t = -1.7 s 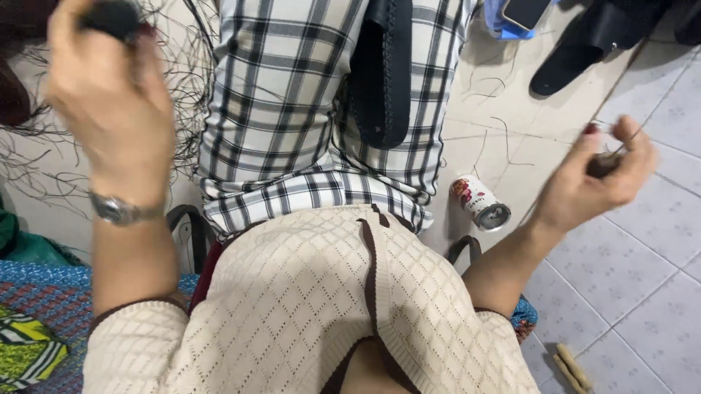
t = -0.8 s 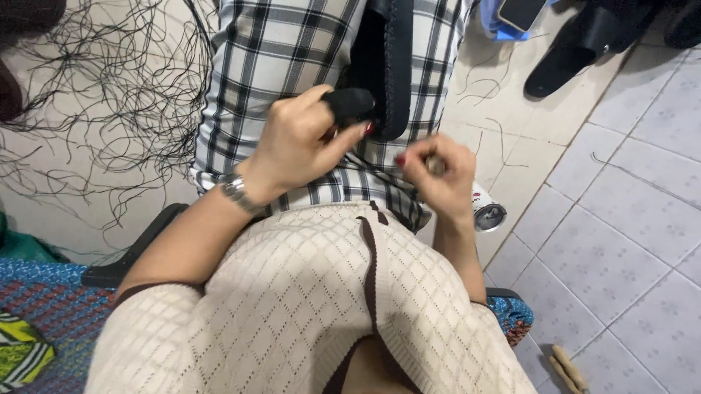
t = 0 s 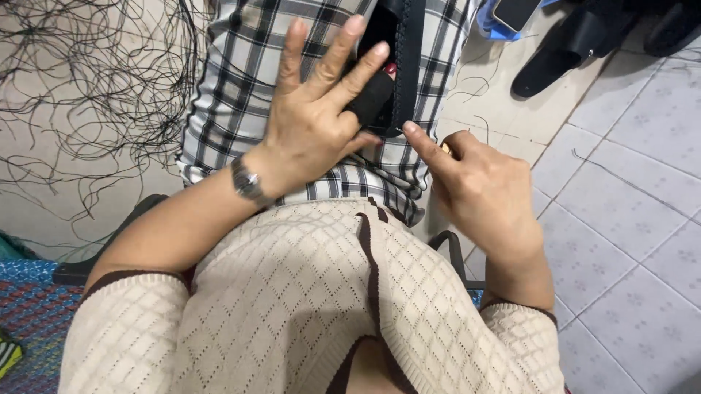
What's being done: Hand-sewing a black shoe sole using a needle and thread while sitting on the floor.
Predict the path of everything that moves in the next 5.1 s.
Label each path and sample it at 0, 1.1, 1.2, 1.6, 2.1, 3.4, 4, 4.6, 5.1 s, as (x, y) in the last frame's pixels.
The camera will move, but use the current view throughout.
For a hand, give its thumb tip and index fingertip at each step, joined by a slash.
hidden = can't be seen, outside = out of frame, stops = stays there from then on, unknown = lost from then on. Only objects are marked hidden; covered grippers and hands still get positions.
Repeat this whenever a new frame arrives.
black slide sandal with stitched sole: (396, 59) (409, 47) (411, 48) (404, 47) (414, 50) (420, 45) (413, 45) (397, 57) (397, 57)
wooden-handled stitching awl: (442, 148) (452, 146) (454, 146) (447, 143) (450, 142) (452, 145) (449, 149) (446, 161) (425, 148)
black sewing thread: (383, 134) (389, 132) (391, 133) (387, 133) (397, 134) (305, 140) (300, 141) (372, 148) (381, 137)
left hand: (393, 148)/(363, 110) (412, 124)/(370, 108) (411, 125)/(369, 109) (385, 91)/(389, 75) (408, 131)/(373, 107) (403, 145)/(369, 121) (400, 142)/(359, 127) (369, 178)/(346, 178) (366, 149)/(369, 134)
right hand: (448, 163)/(411, 124) (440, 150)/(422, 124) (440, 150)/(423, 125) (426, 139)/(424, 123) (441, 138)/(426, 121) (439, 137)/(425, 128) (421, 146)/(418, 128) (391, 140)/(385, 152) (419, 151)/(414, 137)

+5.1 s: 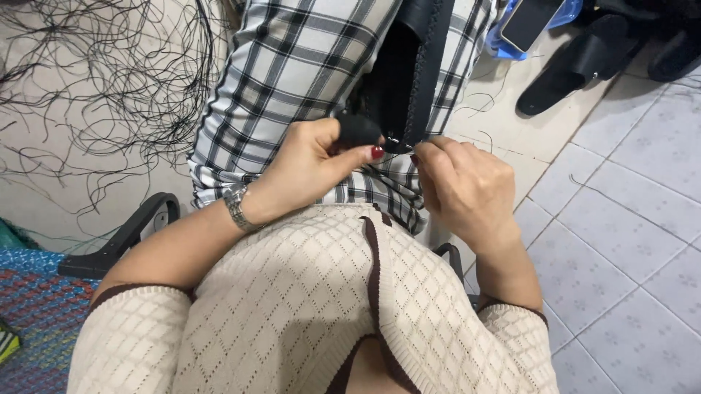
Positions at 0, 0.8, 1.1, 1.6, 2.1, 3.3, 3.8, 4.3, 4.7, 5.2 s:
black slide sandal with stitched sole: (410, 70) (414, 63) (409, 70) (409, 69) (365, 106) (352, 89) (345, 91) (342, 86) (339, 82) (341, 94)
wooden-handled stitching awl: (429, 159) (474, 183) (467, 182) (545, 163) (396, 191) (347, 168) (339, 163) (327, 158) (318, 154) (344, 162)
black sewing thread: (388, 147) (420, 162) (427, 172) (473, 152) (366, 180) (342, 168) (333, 163) (317, 158) (313, 158) (292, 159)
left hand: (373, 157)/(376, 143) (392, 156)/(393, 137) (396, 147)/(402, 124) (418, 169)/(372, 131) (355, 190)/(328, 178) (346, 167)/(322, 150) (327, 164)/(313, 148) (308, 165)/(307, 144) (320, 157)/(308, 140) (273, 176)/(271, 173)
right hand: (423, 161)/(419, 148) (435, 179)/(437, 169) (429, 186)/(435, 179) (527, 146)/(528, 154) (399, 197)/(389, 168) (347, 171)/(327, 149) (341, 167)/(326, 129) (327, 153)/(304, 126) (321, 146)/(294, 119) (336, 165)/(328, 125)

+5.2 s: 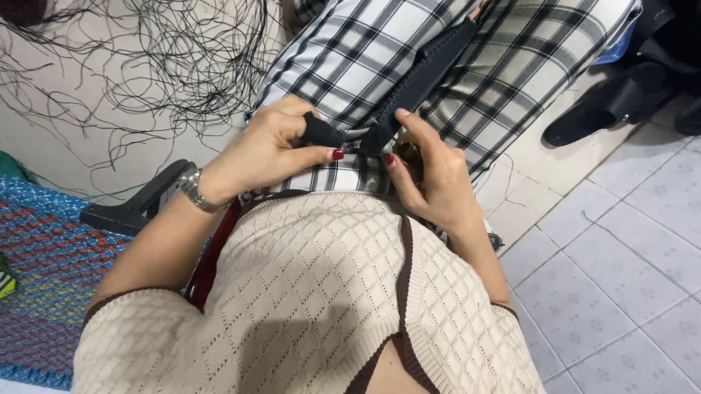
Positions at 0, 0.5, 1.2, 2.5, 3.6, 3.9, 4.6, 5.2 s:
black slide sandal with stitched sole: (419, 83) (425, 85) (425, 79) (444, 101) (426, 91) (422, 92) (415, 90) (413, 89)
wooden-handled stitching awl: (406, 151) (413, 153) (405, 152) (477, 182) (417, 174) (412, 171) (400, 165) (402, 158)
black sewing thread: (353, 140) (361, 132) (370, 137) (434, 181) (387, 161) (383, 161) (375, 162) (374, 160)
left hand: (332, 153)/(329, 151) (331, 151)/(328, 147) (359, 155)/(356, 141) (417, 188)/(387, 155) (389, 157)/(360, 153) (387, 155)/(362, 151) (383, 155)/(354, 148) (376, 153)/(354, 142)
right hand: (396, 153)/(400, 111) (402, 153)/(405, 113) (394, 157)/(398, 131) (459, 180)/(458, 175) (418, 178)/(404, 154) (415, 178)/(398, 151) (400, 164)/(386, 143) (398, 151)/(383, 135)

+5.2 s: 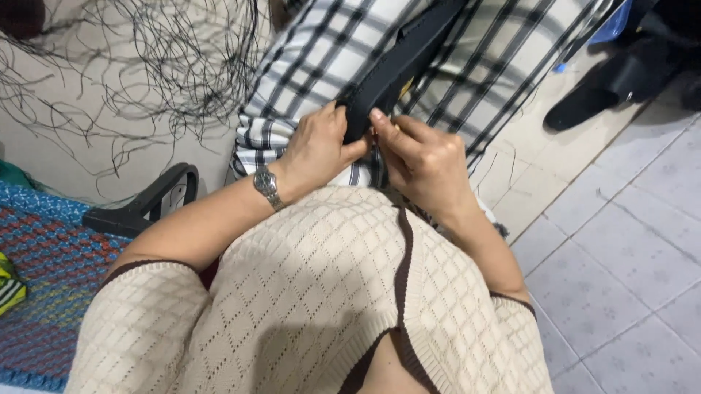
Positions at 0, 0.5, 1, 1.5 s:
black sewing thread: (366, 144) (347, 103) (335, 129) (353, 125)
left hand: (367, 137)/(344, 128) (364, 138)/(345, 125) (331, 145)/(332, 130) (342, 132)/(321, 139)
right hand: (386, 131)/(369, 115) (374, 130)/(371, 103) (384, 138)/(387, 116) (379, 136)/(377, 119)

